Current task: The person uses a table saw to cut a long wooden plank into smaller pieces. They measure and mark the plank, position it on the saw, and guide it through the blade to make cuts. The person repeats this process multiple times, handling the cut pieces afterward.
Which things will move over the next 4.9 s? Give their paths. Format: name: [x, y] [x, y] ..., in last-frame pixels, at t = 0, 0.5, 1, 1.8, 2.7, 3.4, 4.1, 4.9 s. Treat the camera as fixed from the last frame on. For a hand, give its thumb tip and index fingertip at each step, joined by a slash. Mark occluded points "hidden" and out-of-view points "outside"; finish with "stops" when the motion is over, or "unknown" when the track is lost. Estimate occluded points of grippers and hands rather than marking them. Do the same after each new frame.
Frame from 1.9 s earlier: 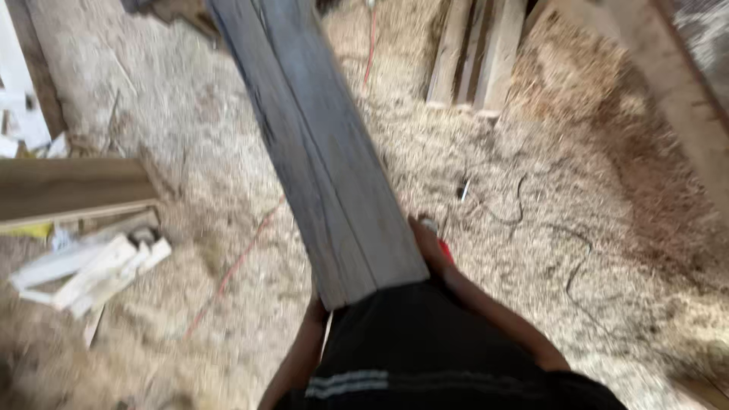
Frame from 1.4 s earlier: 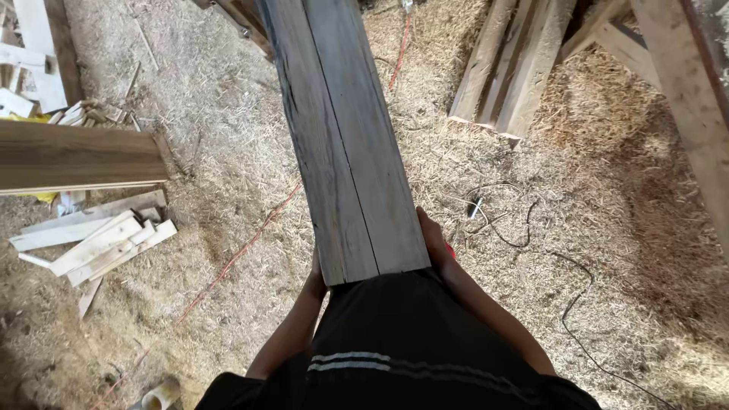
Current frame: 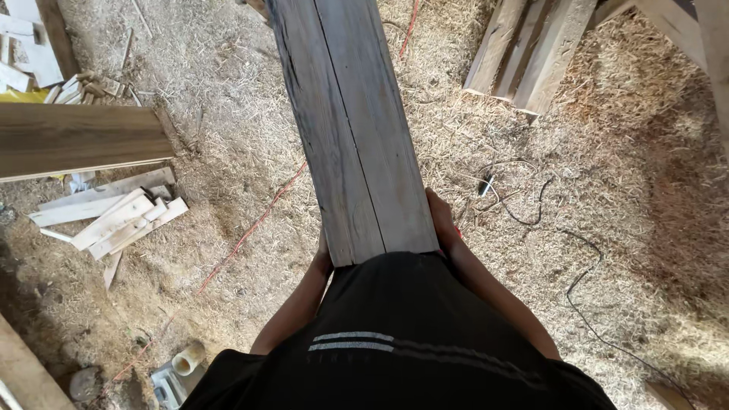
left hand: [326, 212]/[347, 206] [320, 190]/[343, 185] [315, 170]/[336, 165] [309, 144]/[330, 139] [306, 123]/[340, 119] [307, 137]/[333, 139] [302, 117]/[328, 119] [296, 96]/[323, 99]
right hand: [429, 191]/[415, 202] [425, 168]/[411, 183] [420, 148]/[406, 163] [415, 127]/[400, 145] [409, 108]/[395, 121] [406, 130]/[405, 127] [409, 110]/[401, 115] [404, 84]/[393, 96]

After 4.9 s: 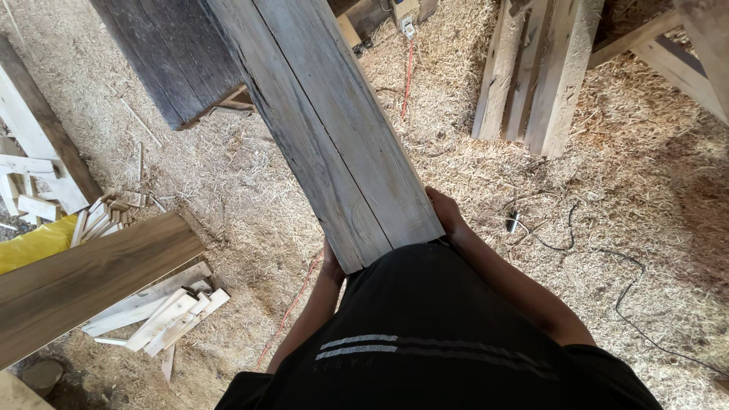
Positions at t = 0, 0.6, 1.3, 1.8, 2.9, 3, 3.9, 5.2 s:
left hand: [327, 218]/[350, 209] [318, 202]/[343, 195] [305, 178]/[332, 171] [303, 178]/[331, 172] [293, 148]/[323, 141] [292, 148]/[320, 138] [282, 155]/[310, 151] [262, 124]/[291, 122]
right hand: [427, 189]/[417, 196] [419, 172]/[410, 180] [409, 150]/[399, 157] [407, 152]/[399, 153] [405, 112]/[388, 121] [407, 112]/[390, 120] [375, 111]/[376, 92] [351, 72]/[355, 55]

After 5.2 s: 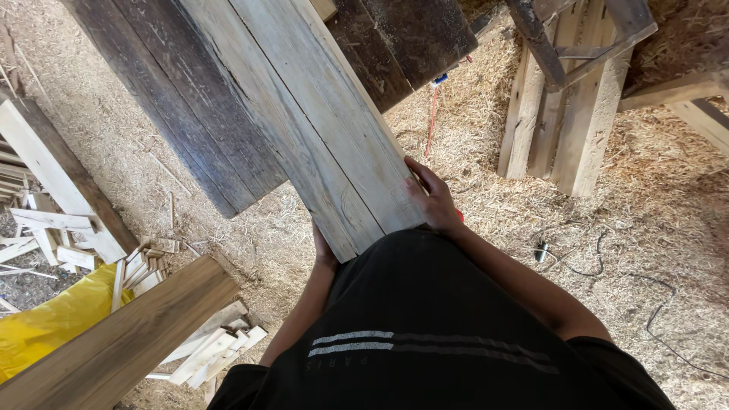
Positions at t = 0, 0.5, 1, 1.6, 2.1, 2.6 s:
left hand: [310, 210]/[333, 199] [305, 200]/[329, 190] [289, 189]/[313, 177] [281, 160]/[280, 165] [284, 140]/[275, 145] [276, 135]/[269, 141]
right hand: [406, 182]/[405, 160] [399, 168]/[398, 147] [388, 151]/[388, 132] [375, 129]/[376, 111] [371, 112]/[371, 96] [365, 106]/[367, 89]

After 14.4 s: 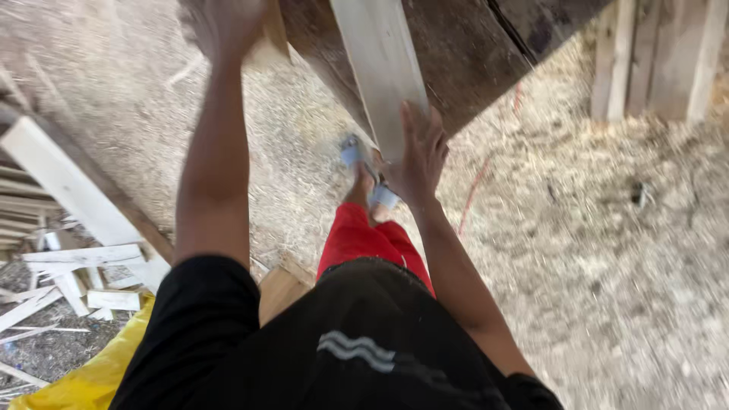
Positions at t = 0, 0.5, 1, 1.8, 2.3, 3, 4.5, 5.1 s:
long pale wooden plank: [382, 68] outside stops
narrow wood strip with dark bark edge: hidden [245, 30] outside [242, 95] [253, 147] [204, 18] [89, 173] [89, 173]
right hand: [378, 155]/[405, 103] [320, 149]/[323, 139] [212, 16]/[221, 49] [124, 84]/[155, 109] [143, 161]/[173, 176] outside/[193, 34] [173, 42]/[190, 48] [139, 72]/[154, 77]

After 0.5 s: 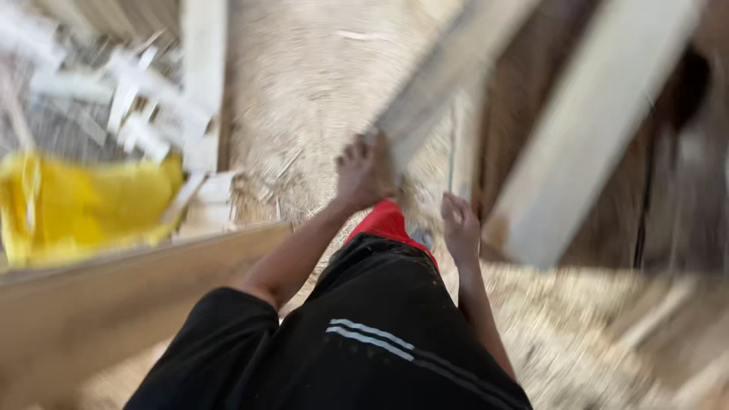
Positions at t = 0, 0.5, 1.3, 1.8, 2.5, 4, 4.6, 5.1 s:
narrow wood strip with dark bark edge: [450, 68] [472, 33] [398, 100] [371, 140] [436, 40] [233, 47] stops
left hand: [399, 185]/[374, 126] [376, 166]/[357, 115] [354, 67]/[364, 87] [333, 100]/[354, 130] [309, 129]/[324, 165] [341, 152]/[344, 164] [266, 112]/[279, 127] [301, 147]/[305, 151]
right hand: [448, 204]/[449, 195] [451, 50]/[429, 70] [341, 30]/[339, 61] [299, 88]/[304, 112] [431, 13]/[414, 39] [396, 31]/[400, 44] [355, 30]/[359, 40] [399, 22]/[398, 34]

